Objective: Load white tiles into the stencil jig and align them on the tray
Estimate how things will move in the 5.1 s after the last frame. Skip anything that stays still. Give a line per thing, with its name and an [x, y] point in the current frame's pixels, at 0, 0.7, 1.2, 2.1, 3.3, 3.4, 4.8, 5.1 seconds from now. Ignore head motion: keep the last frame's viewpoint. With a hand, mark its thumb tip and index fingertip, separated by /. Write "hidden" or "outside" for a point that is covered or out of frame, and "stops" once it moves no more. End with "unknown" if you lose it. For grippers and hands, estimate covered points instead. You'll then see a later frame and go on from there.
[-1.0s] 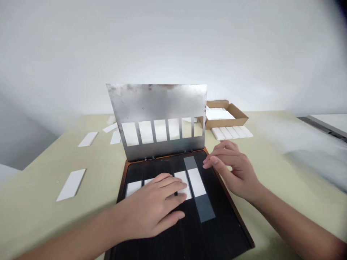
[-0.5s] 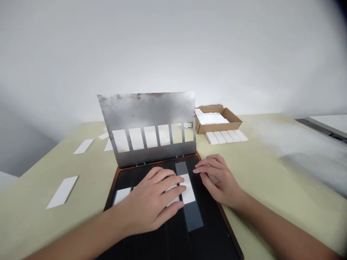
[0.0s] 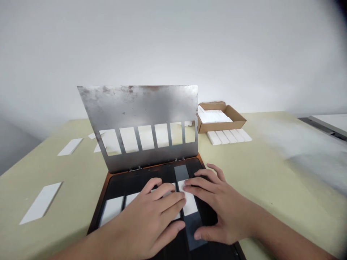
clear film strip: [194, 228] [186, 193] [187, 193] [186, 190] [187, 190] [187, 189] [190, 200] [191, 201]
left hand: [185, 224]/[189, 206] outside/[198, 221] [189, 252]/[186, 216] [189, 243]/[195, 217] [188, 252]/[196, 224] [189, 252]/[196, 222] [188, 253]/[196, 240] [188, 256]/[195, 239]
right hand: [197, 243]/[184, 191] [192, 201]/[183, 192] [188, 217]/[181, 179] [193, 202]/[180, 182] [193, 199]/[182, 182] [194, 199]/[182, 182] [194, 206]/[182, 180] [195, 209]/[182, 183]

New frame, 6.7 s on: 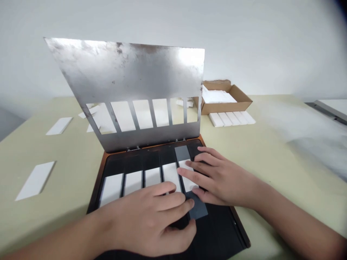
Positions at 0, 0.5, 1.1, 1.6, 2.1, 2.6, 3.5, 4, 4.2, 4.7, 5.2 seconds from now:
clear film strip: [190, 182] [190, 182] [190, 182] [190, 182] [190, 181] [190, 181] [190, 182] [189, 179] [187, 171] [186, 169] [186, 166]
left hand: [185, 226]/[193, 224] [185, 230]/[192, 223] [185, 233]/[191, 223] [187, 237]/[190, 223] [187, 232]/[192, 223] [190, 239]/[201, 222] [188, 241]/[197, 210] [187, 251]/[197, 210] [190, 234]/[194, 191] [192, 238]/[195, 207] [191, 218]/[194, 191]
right hand: [195, 192]/[179, 171] [194, 192]/[181, 171] [194, 191]/[187, 174] [194, 191]/[186, 174] [202, 183]/[186, 166] [192, 185]/[188, 172] [194, 195]/[186, 172] [201, 229]/[186, 172] [193, 209]/[186, 171] [193, 184]/[184, 168] [195, 178]/[184, 167]

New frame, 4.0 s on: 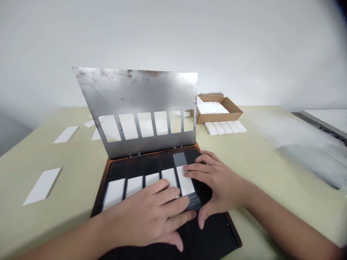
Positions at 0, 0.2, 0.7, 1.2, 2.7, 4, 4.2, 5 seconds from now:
clear film strip: [187, 183] [185, 176] [183, 174] [184, 171] [180, 166] hidden hidden hidden
left hand: [184, 252]/[194, 212] [187, 235]/[191, 194] [188, 238]/[192, 209] [188, 219]/[191, 194] [188, 223]/[192, 193] [188, 222]/[192, 193] [187, 216]/[190, 191] [185, 218]/[190, 192]
right hand: [197, 230]/[184, 176] [189, 212]/[184, 176] [190, 187]/[181, 173] [192, 182]/[182, 172] [185, 173]/[178, 173] [188, 178]/[183, 177] [189, 177]/[184, 178] [188, 185]/[193, 189]

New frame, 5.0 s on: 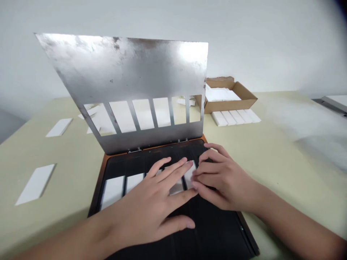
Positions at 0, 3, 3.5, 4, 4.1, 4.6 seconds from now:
white rectangular tile: [190, 176] [142, 211] outside hidden hidden hidden
left hand: [192, 221]/[197, 191] outside/[47, 236] unknown
right hand: [196, 184]/[200, 189] [137, 233]/[130, 195] unknown

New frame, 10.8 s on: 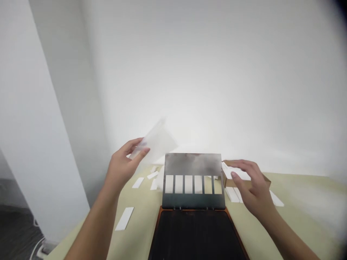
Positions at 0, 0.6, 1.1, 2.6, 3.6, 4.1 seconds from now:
translucent plastic sheet: [155, 143] [193, 197] [169, 241] outside [174, 255] outside
left hand: [147, 148]/[143, 141] [179, 193]/[172, 148] [165, 210]/[175, 209] [194, 218]/[198, 224] [185, 218]/[211, 231] [185, 218]/[210, 227]
right hand: [234, 176]/[231, 167] [199, 202]/[209, 202] [199, 202]/[202, 208] [207, 225]/[207, 226] [200, 229]/[202, 232] [203, 220]/[202, 228]

